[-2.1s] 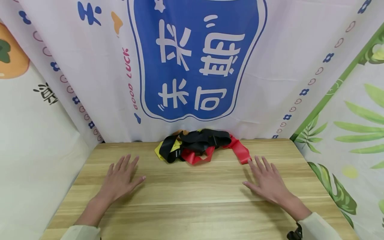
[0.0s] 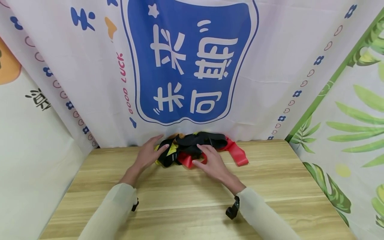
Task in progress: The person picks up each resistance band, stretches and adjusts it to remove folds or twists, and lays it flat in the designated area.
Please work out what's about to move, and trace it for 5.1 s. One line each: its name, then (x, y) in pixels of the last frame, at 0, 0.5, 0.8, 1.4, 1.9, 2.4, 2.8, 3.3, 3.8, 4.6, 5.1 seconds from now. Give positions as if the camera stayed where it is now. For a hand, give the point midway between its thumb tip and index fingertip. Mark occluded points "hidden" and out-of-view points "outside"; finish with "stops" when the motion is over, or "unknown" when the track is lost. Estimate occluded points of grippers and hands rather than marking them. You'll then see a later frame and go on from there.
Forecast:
black resistance band: (168, 155) (168, 155) (172, 156) (173, 156) (176, 157) (177, 157) (177, 153) (178, 153) (180, 154) (180, 163) (180, 165)
left hand: (161, 140) (167, 138) (171, 138) (173, 139) (171, 138) (165, 135) (160, 135) (156, 140) (155, 143) (153, 150) (153, 153)
right hand: (190, 153) (184, 150) (182, 150) (180, 153) (181, 156) (185, 155) (190, 155) (195, 155) (199, 159) (202, 163) (196, 163)

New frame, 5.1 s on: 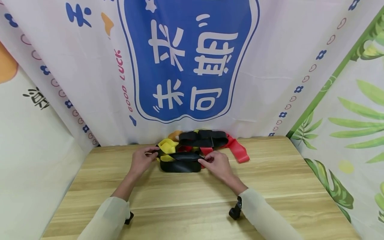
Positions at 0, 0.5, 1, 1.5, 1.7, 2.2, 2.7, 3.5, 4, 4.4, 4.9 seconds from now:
black resistance band: (181, 163) (181, 164) (182, 163) (182, 165) (183, 166) (185, 168) (187, 170) stops
left hand: (154, 151) (152, 152) (149, 153) (151, 156) (152, 156) (156, 160) stops
right hand: (196, 161) (199, 160) (203, 162) (203, 162) (204, 162) (207, 163) (208, 163) (204, 164) (206, 164) stops

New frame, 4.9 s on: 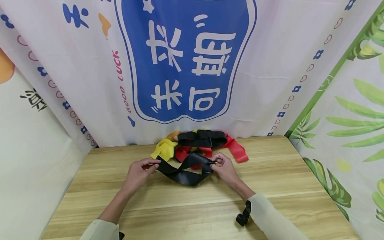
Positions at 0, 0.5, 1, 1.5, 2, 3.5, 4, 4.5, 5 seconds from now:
left hand: (154, 163) (154, 163) (152, 163) (151, 163) (150, 163) (150, 164) (148, 164) (147, 165) (146, 168)

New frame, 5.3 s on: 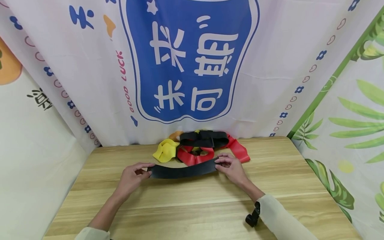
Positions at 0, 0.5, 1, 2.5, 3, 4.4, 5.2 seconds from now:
black resistance band: (182, 172) (180, 173) (176, 173) (149, 184) (144, 190) (135, 197) (134, 199)
left hand: (148, 168) (145, 173) (139, 180) (122, 209) (121, 219) (113, 237) (114, 239)
right hand: (210, 163) (208, 161) (202, 159) (168, 153) (156, 155) (143, 166) (141, 168)

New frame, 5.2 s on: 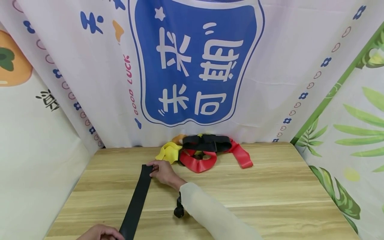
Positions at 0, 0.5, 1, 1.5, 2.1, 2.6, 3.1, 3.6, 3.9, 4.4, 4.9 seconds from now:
yellow resistance band: (169, 152) (169, 152) (169, 152) (169, 152) (169, 152) (169, 152) (169, 154) (171, 155) (172, 155) (175, 155) (178, 158)
left hand: outside outside outside (122, 215) (139, 178) (146, 158) (156, 153) (159, 154) (160, 154) (163, 154) (168, 158)
right hand: (143, 170) (144, 170) (147, 167) (154, 163) (167, 154) (169, 151) (171, 154) (172, 156) (173, 156) (176, 155) (180, 157)

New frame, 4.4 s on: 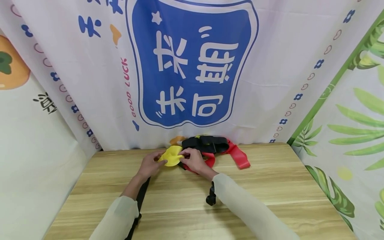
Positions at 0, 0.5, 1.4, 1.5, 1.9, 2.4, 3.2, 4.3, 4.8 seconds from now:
yellow resistance band: (172, 156) (176, 158) (179, 165) (179, 164) (181, 166) (182, 167) (184, 172) (186, 174) (189, 176)
left hand: (161, 156) (165, 160) (168, 163) (169, 163) (172, 163) (174, 165) (171, 161) (167, 159) (164, 162)
right hand: (173, 157) (178, 159) (183, 164) (184, 164) (185, 166) (186, 167) (193, 169) (198, 173) (200, 180)

